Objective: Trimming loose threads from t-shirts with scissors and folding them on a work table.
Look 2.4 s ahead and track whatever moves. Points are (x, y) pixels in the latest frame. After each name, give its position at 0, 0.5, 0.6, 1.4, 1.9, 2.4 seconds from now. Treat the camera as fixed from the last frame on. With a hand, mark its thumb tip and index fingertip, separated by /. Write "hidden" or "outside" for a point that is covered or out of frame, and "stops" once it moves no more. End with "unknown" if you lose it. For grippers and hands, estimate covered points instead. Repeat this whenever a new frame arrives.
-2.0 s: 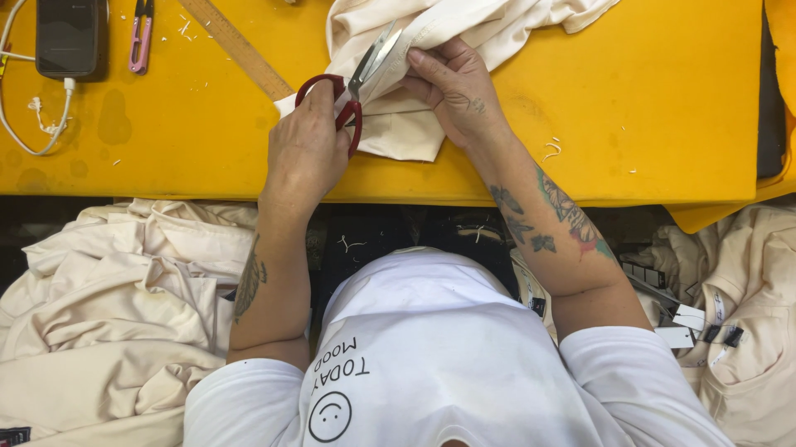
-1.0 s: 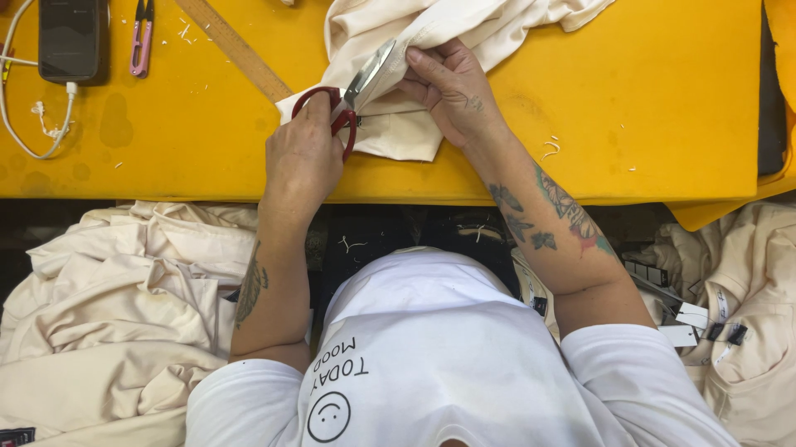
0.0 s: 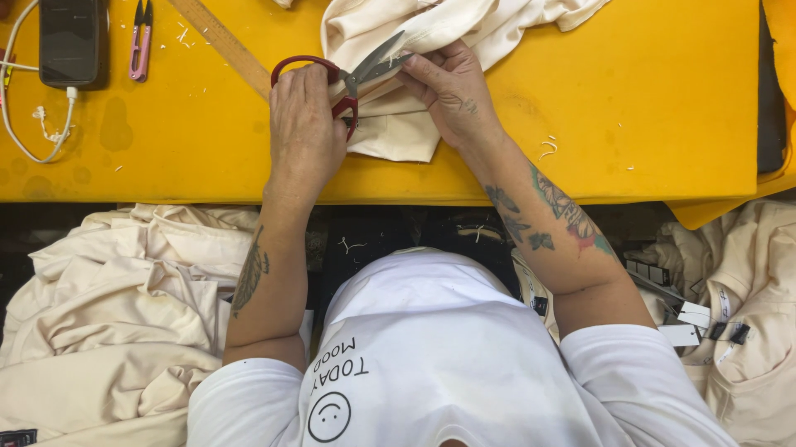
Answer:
red-handled scissors: (350, 82) (349, 87) (349, 87) (345, 94) (338, 87) (236, 83)
cream FUBU t-shirt: (410, 56) (409, 58) (408, 59) (409, 59) (404, 59) (400, 75)
left hand: (323, 120)/(330, 83) (322, 127)/(326, 93) (323, 127)/(325, 92) (325, 135)/(323, 101) (322, 125)/(319, 94) (237, 100)/(222, 92)
right hand: (406, 61)/(410, 41) (403, 63)/(407, 43) (401, 64)/(405, 44) (405, 56)/(400, 37) (403, 60)/(397, 45) (520, 376)/(424, 322)

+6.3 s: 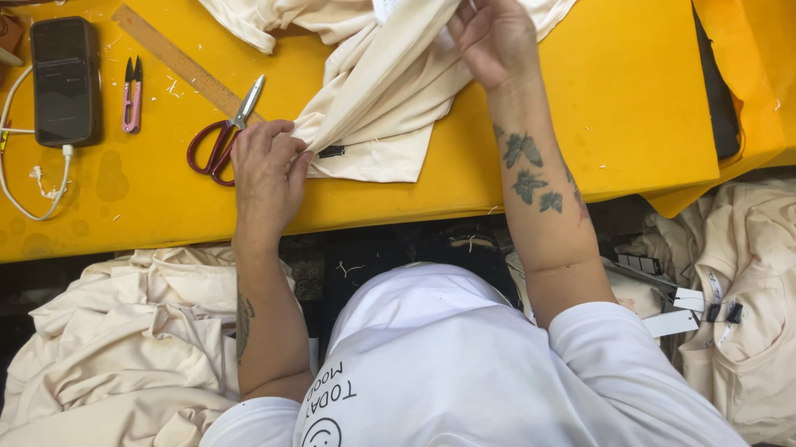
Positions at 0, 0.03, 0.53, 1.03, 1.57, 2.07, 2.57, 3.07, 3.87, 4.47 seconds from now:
cream FUBU t-shirt: (386, 81) (388, 80) (382, 79) (447, 76) outside (447, 155) outside (409, 112) stops
left hand: (309, 153)/(303, 149) (310, 155)/(303, 147) (297, 151)/(300, 128) (266, 72)/(272, 92) outside outside outside (205, 34)/(196, 15) outside/(277, 12) outside/(281, 13)

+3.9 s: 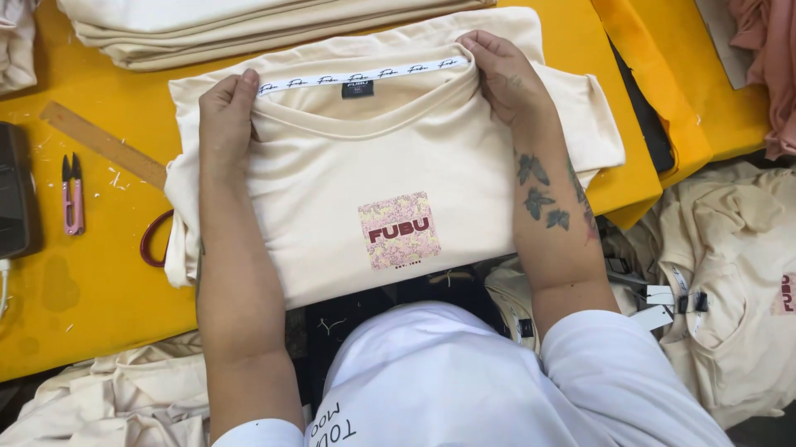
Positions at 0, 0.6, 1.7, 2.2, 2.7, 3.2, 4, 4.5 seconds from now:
left hand: (252, 71)/(245, 107) (253, 77)/(249, 107) (185, 238)/(174, 239) (152, 279)/(150, 280) (195, 97)/(183, 75) (179, 93)/(176, 77) (185, 111)/(182, 111) (193, 110)/(185, 94)
right hand: (462, 41)/(458, 48) (438, 59)/(441, 64) (269, 208)/(251, 162) (320, 149)/(308, 104) (512, 20)/outside (539, 34)/(528, 37) (560, 36)/(542, 21) (556, 20)/(557, 1)

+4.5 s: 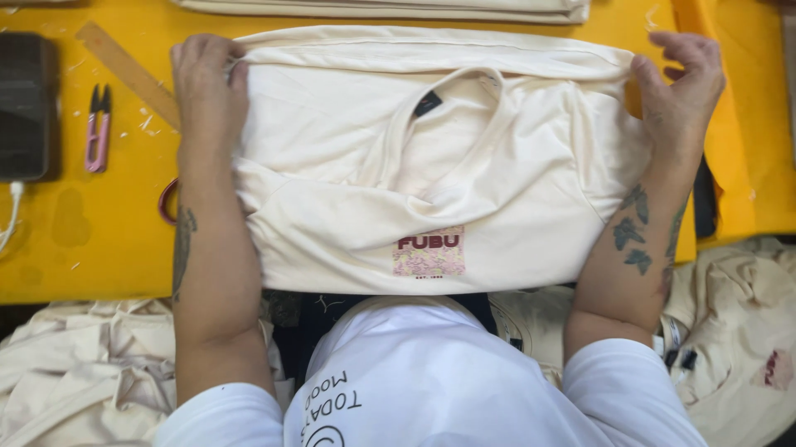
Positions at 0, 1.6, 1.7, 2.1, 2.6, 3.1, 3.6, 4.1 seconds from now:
cream FUBU t-shirt: (429, 174) (261, 234) (525, 196) (487, 224) (483, 233) (476, 227) (479, 229) (476, 210)
left hand: (242, 68)/(238, 50) (87, 183)/(24, 158) (140, 189)/(100, 163) (273, 229)/(263, 202) (250, 145)/(240, 136) (212, 174)/(200, 155) (240, 208)/(221, 194) (187, 218)/(189, 199)

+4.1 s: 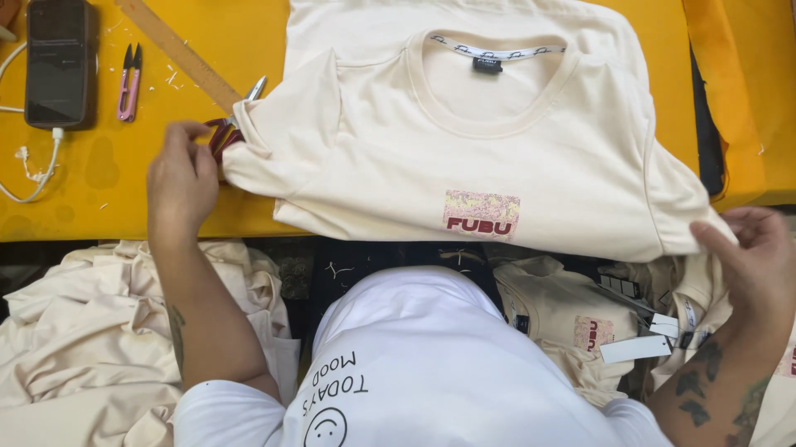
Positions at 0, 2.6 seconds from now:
cream FUBU t-shirt: (473, 143) (166, 438)
left hand: (200, 150)/(203, 134) (188, 239)/(146, 275)
right hand: (696, 224)/(729, 216) (523, 312)/(498, 296)

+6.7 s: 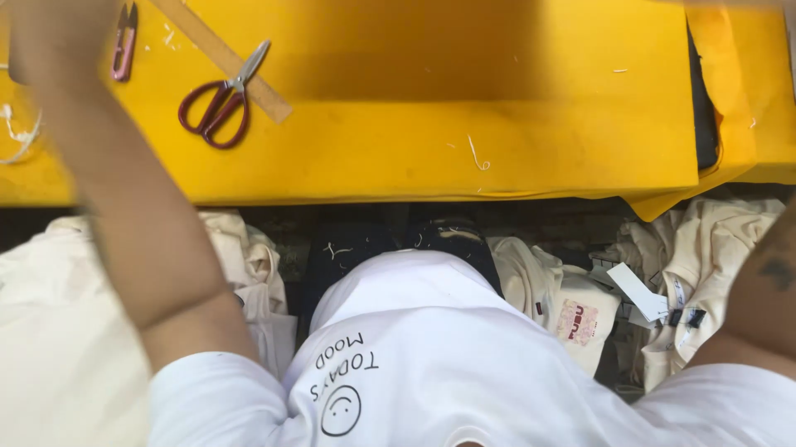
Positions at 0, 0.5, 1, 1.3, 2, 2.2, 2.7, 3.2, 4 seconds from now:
red-handled scissors: (233, 89) (233, 89) (233, 89) (233, 89) (233, 89) (220, 82) (208, 97) (249, 43) (287, 94)
cream FUBU t-shirt: hidden (451, 92) (452, 94) (481, 85) (450, 32) (454, 33) (460, 31) (468, 35) (461, 49)
left hand: (214, 23)/outside (281, 120)/(279, 121) (283, 110)/(266, 101) (244, 82)/(233, 71) (251, 92)/(254, 70) (224, 118)/(211, 103) (216, 118)/(197, 117) (278, 39)/(252, 43) (282, 117)/(286, 80)
right hand: (740, 24)/(736, 24) (635, 127)/(644, 123) (635, 120)/(658, 119) (736, 66)/(739, 48) (639, 46)/(602, 42) (412, 86)/(401, 78) (375, 65)/(364, 67) (366, 67)/(355, 69) (344, 101)/(353, 79)

